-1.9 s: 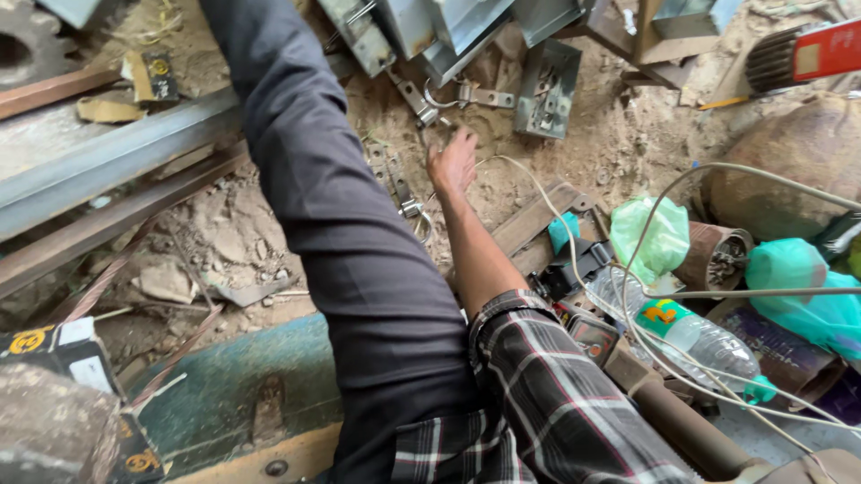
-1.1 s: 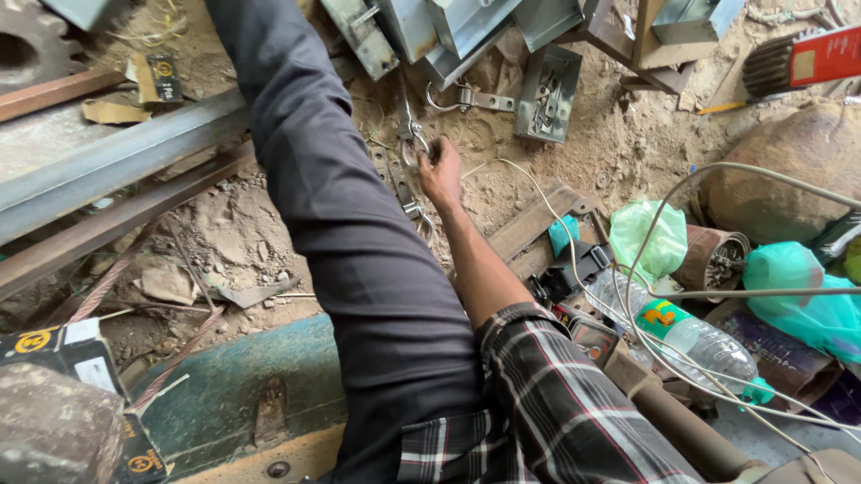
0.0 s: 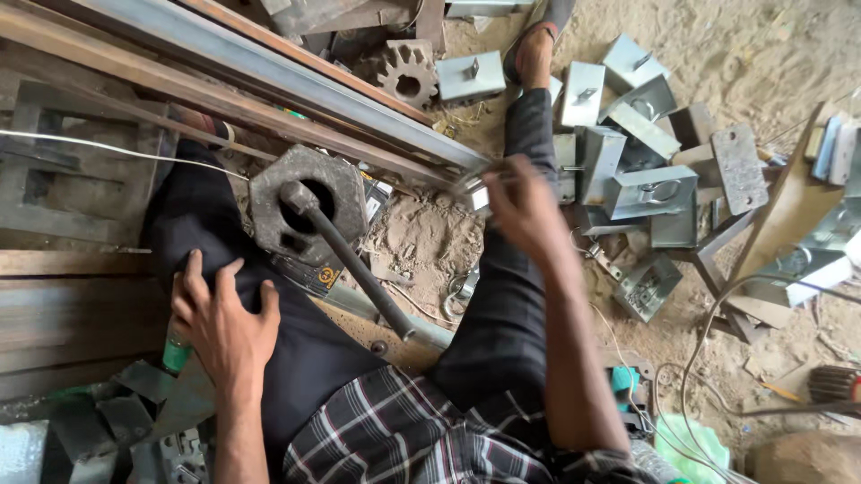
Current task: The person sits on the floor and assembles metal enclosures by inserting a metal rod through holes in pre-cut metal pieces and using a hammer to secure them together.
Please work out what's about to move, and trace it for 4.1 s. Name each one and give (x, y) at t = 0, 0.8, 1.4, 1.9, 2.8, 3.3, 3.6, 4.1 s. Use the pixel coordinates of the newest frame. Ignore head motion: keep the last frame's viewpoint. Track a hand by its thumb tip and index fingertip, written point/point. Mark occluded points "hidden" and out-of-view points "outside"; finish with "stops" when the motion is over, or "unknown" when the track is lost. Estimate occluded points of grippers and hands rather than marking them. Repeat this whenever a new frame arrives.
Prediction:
metal latch strip with ring: (472, 187) (409, 270) (421, 264) (409, 249) (389, 242) (379, 238) hidden hidden
left hand: (269, 285)/(238, 267) (270, 233)/(238, 218) (275, 234)/(234, 218) (278, 238)/(235, 218) stops
right hand: (491, 184)/(489, 180) (390, 289)/(390, 286) (394, 296)/(399, 290) (393, 275)/(397, 262) (416, 268)/(399, 262) (393, 242)/(387, 237) (415, 236)/(425, 249) (390, 302)/(395, 305)

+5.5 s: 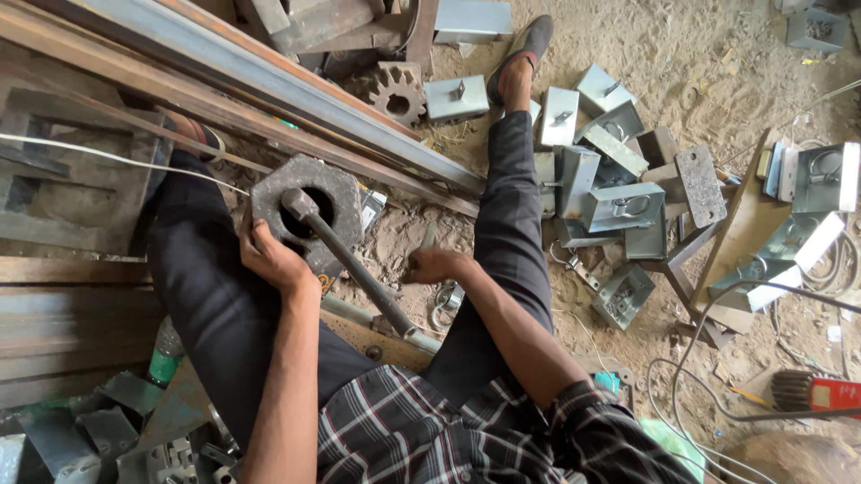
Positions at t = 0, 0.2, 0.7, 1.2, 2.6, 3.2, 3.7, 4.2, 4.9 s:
metal latch strip with ring: (425, 246) (402, 291) (414, 261) (420, 243) (408, 267) (400, 255) (409, 257) (407, 262) (422, 258)
left hand: (258, 221)/(257, 199) (256, 219)/(247, 202) (255, 223)/(246, 203) (252, 223)/(244, 204) (251, 224)/(245, 206) (252, 225)/(244, 208) (248, 224)/(241, 207) (248, 228)/(240, 211) (252, 224)/(244, 205)
right hand: (400, 278)/(411, 279) (394, 280)/(401, 292) (397, 282)/(407, 284) (407, 257)/(417, 256) (402, 279)/(413, 284) (397, 265)/(405, 269) (407, 264)/(414, 272) (411, 260)/(413, 265) (416, 256)/(424, 261)

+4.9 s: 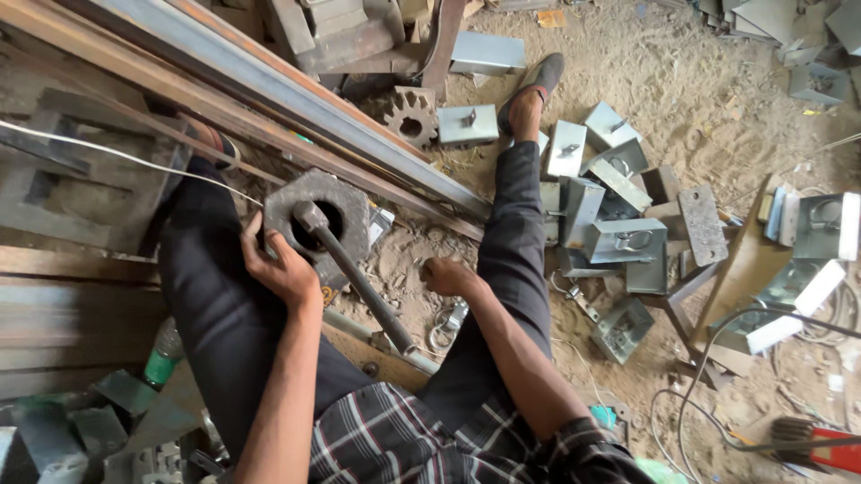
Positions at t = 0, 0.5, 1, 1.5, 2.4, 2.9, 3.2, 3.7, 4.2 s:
right hand: (419, 270)/(426, 275) (389, 304)/(396, 309) (385, 322)/(394, 328) (406, 284)/(418, 287) (393, 309)/(403, 314) (420, 278)/(425, 282) (427, 267)/(425, 252) (412, 257)/(419, 246) (410, 244)/(421, 257)

